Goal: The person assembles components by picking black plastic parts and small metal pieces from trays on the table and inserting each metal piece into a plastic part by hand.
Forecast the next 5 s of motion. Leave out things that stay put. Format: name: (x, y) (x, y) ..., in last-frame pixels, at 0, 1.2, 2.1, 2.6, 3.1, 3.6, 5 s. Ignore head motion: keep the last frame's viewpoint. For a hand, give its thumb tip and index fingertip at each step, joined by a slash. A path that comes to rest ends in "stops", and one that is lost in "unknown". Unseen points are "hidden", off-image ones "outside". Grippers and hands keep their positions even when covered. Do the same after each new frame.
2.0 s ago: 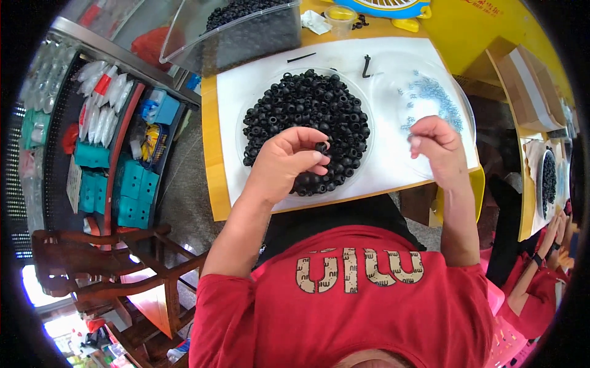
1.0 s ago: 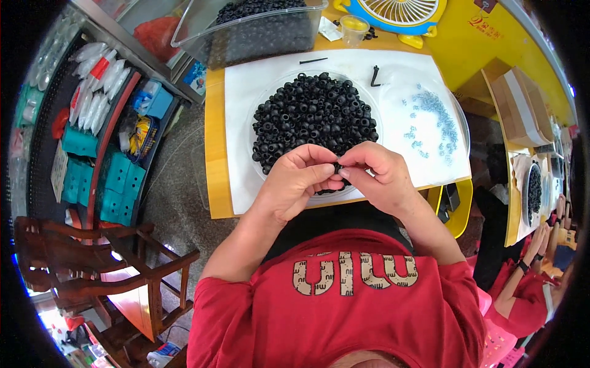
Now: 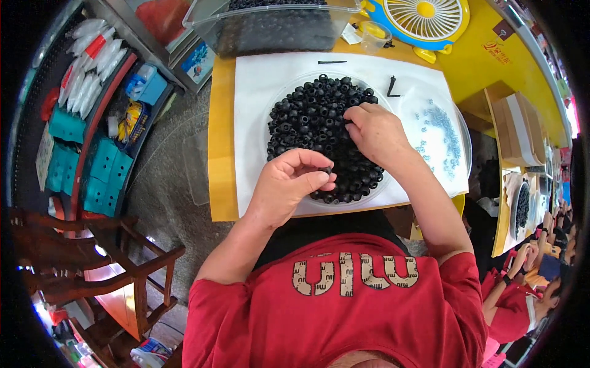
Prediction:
black plastic bead shell: (327, 171) (352, 179) (356, 174) hidden hidden hidden hidden
left hand: (327, 171)/(328, 159) (358, 182)/(351, 155) (360, 178)/(349, 160) outside (343, 148)/(347, 138) (402, 161)/(403, 150) (432, 155)/(435, 140)
right hand: (357, 122)/(356, 116) (369, 175)/(364, 167) (370, 183)/(370, 171) (465, 154)/(465, 145) (434, 154)/(432, 149) (438, 159)/(438, 152) (437, 166)/(437, 157)

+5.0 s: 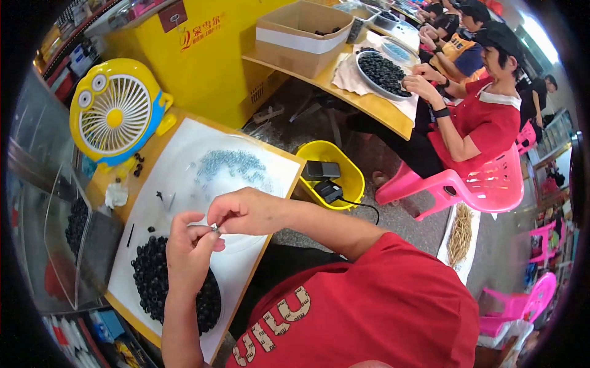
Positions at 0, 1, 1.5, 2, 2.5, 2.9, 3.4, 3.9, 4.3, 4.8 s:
left hand: (214, 232)/(205, 217) (212, 230)/(209, 222) (211, 222)/(208, 213) (165, 279)/(160, 263) (172, 332)/(168, 327) (170, 332)/(167, 327) (168, 332)/(165, 327) (169, 331)/(166, 327) (172, 332)/(168, 327) (176, 279)/(171, 274)
right hand: (229, 229)/(221, 225) (224, 222)/(220, 218) (240, 179)/(233, 173) (253, 156)/(243, 152) (254, 156)/(246, 154) (234, 156)/(225, 157) (255, 162)/(251, 161) (243, 155)/(239, 152) (241, 150)/(240, 148) (235, 190)/(229, 190)

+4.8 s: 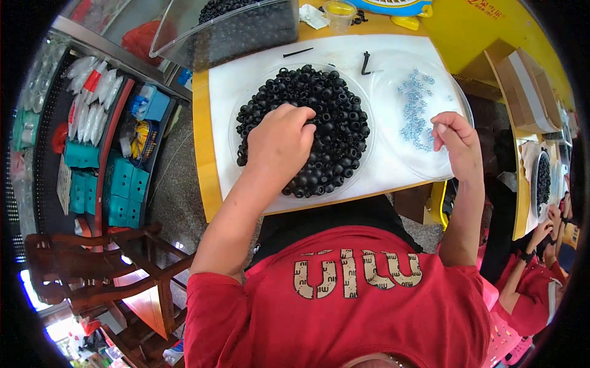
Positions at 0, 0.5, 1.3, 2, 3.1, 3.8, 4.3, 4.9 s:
small metal spring: (433, 127) (403, 144) (367, 155) (326, 167) (288, 174) (297, 185) (299, 188) (298, 166)
black plastic bead shell: hidden hidden hidden (299, 163) (288, 174) (297, 186) (299, 189) (299, 167)
left hand: (312, 125)/(311, 116) (302, 132)/(310, 124) (319, 114)/(320, 103) (294, 163)/(299, 148) (287, 174)/(291, 160) (292, 184)/(297, 172) (295, 188)/(299, 176) (298, 168)/(298, 156)
right hand: (442, 126)/(437, 120) (414, 142)/(410, 138) (362, 314)/(358, 310) (339, 168)/(333, 160) (442, 116)/(440, 110) (363, 124)/(357, 119) (335, 121)/(326, 113) (331, 154)/(324, 145)

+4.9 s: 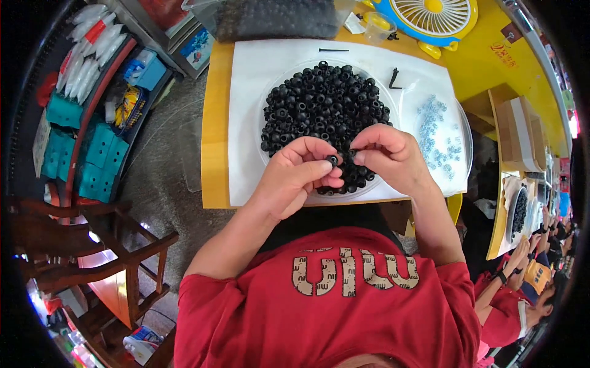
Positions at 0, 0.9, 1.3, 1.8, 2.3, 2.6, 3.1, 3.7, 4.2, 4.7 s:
black plastic plunger insert: (353, 155) (338, 158) (338, 157) (342, 161) (343, 163) (341, 161) hidden hidden hidden hidden
left hand: (331, 162)/(333, 150) (334, 159)/(331, 142) (335, 158)/(324, 137) (341, 166)/(328, 142) (337, 162)/(325, 141) (339, 162)/(326, 143) (330, 154)/(330, 136) (433, 332)/(481, 303) (430, 364)/(463, 321) (317, 165)/(329, 149)
right hand: (363, 154)/(358, 144) (348, 162)/(346, 149) (348, 165)/(344, 145) (353, 161)/(349, 152) (350, 170)/(349, 150) (348, 169)/(347, 149) (370, 169)/(374, 145) (457, 145)/(454, 138) (426, 112)/(422, 103) (450, 138)/(444, 132)

